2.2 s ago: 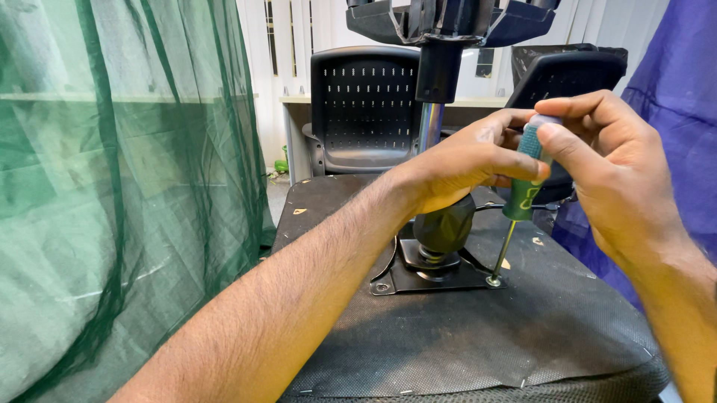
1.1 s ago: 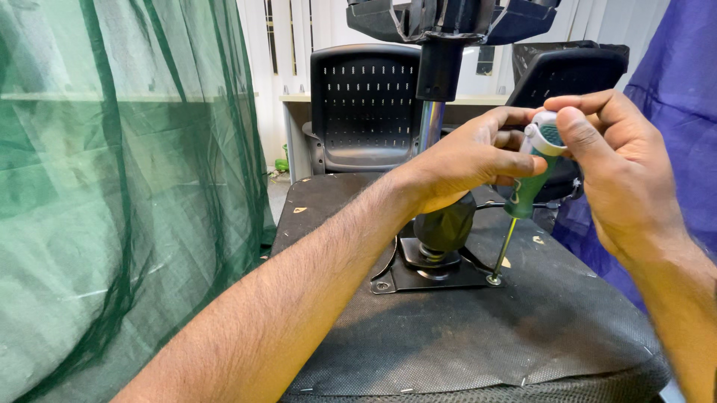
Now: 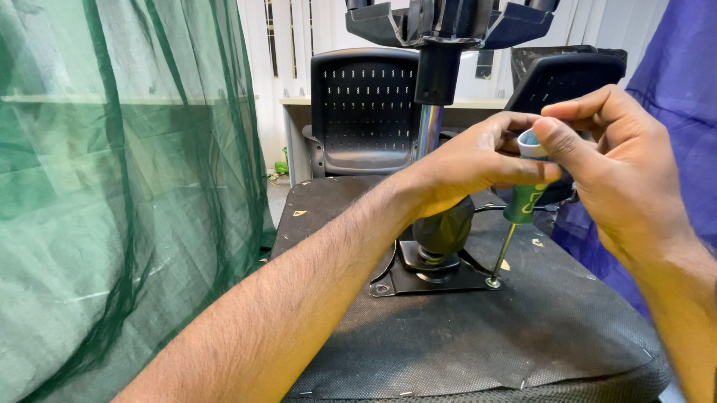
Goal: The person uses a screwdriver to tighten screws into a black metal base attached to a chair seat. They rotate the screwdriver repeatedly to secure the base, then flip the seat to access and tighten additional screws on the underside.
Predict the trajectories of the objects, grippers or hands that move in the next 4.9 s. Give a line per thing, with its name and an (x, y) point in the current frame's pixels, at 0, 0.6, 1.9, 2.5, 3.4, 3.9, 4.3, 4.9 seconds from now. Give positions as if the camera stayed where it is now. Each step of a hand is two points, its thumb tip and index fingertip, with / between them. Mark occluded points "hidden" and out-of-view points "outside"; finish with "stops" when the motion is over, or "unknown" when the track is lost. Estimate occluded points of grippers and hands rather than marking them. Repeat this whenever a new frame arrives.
left hand: (550, 171)/(546, 128) (549, 182)/(540, 129) (543, 170)/(539, 123) (533, 161)/(536, 120) (543, 169)/(539, 120) (539, 168)/(546, 124) (548, 181)/(535, 122) (541, 168)/(541, 124)
right hand: (545, 127)/(550, 119) (525, 139)/(548, 115) (558, 119)/(542, 111) (561, 125)/(546, 111) (545, 125)/(542, 111) (541, 129)/(539, 116) (531, 135)/(550, 115) (564, 117)/(546, 110)

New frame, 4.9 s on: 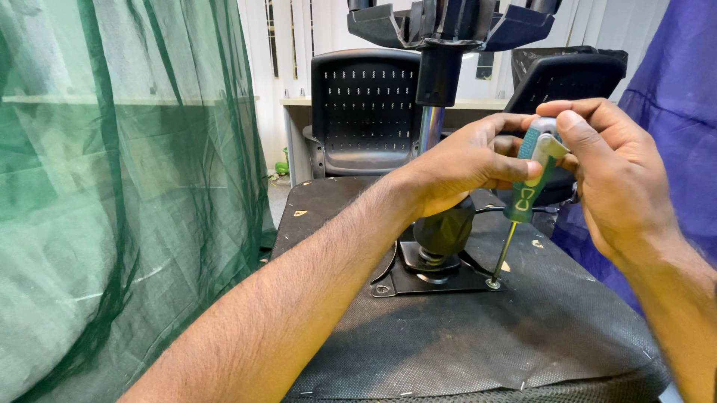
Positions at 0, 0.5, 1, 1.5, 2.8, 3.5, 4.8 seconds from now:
left hand: (541, 170)/(542, 126) (543, 168)/(544, 126) (547, 184)/(539, 129) (539, 170)/(538, 124) (535, 156)/(545, 135) (543, 161)/(544, 135) (549, 176)/(541, 144)
right hand: (565, 120)/(547, 113) (553, 125)/(541, 114) (522, 143)/(543, 120) (564, 129)/(557, 118) (555, 125)/(549, 112) (552, 129)/(551, 116) (537, 135)/(550, 117)

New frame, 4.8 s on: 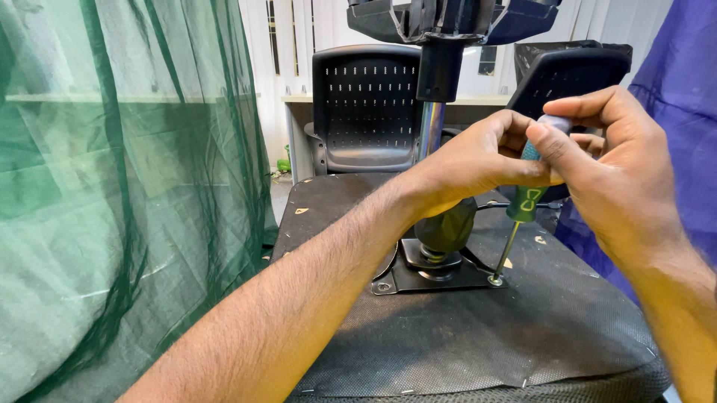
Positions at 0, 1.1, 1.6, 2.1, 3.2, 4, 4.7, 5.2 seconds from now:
left hand: (551, 172)/(543, 139) (539, 157)/(548, 136) (546, 166)/(541, 133) (543, 169)/(545, 139) (538, 163)/(540, 121) (536, 161)/(540, 118) (529, 158)/(538, 118) (543, 167)/(542, 124)
right hand: (539, 130)/(552, 112) (575, 112)/(549, 110) (547, 128)/(550, 109) (570, 118)/(554, 111) (565, 119)/(546, 107) (565, 118)/(543, 108) (565, 120)/(541, 106) (538, 132)/(544, 110)

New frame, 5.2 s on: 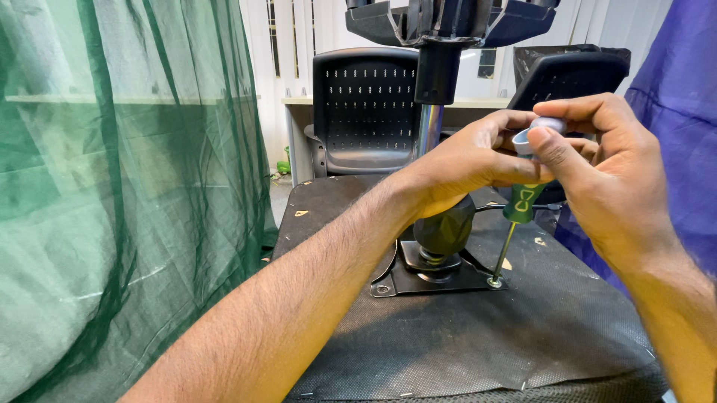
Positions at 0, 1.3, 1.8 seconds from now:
right hand: (538, 135)/(544, 113) (528, 143)/(541, 117) (565, 120)/(541, 110)

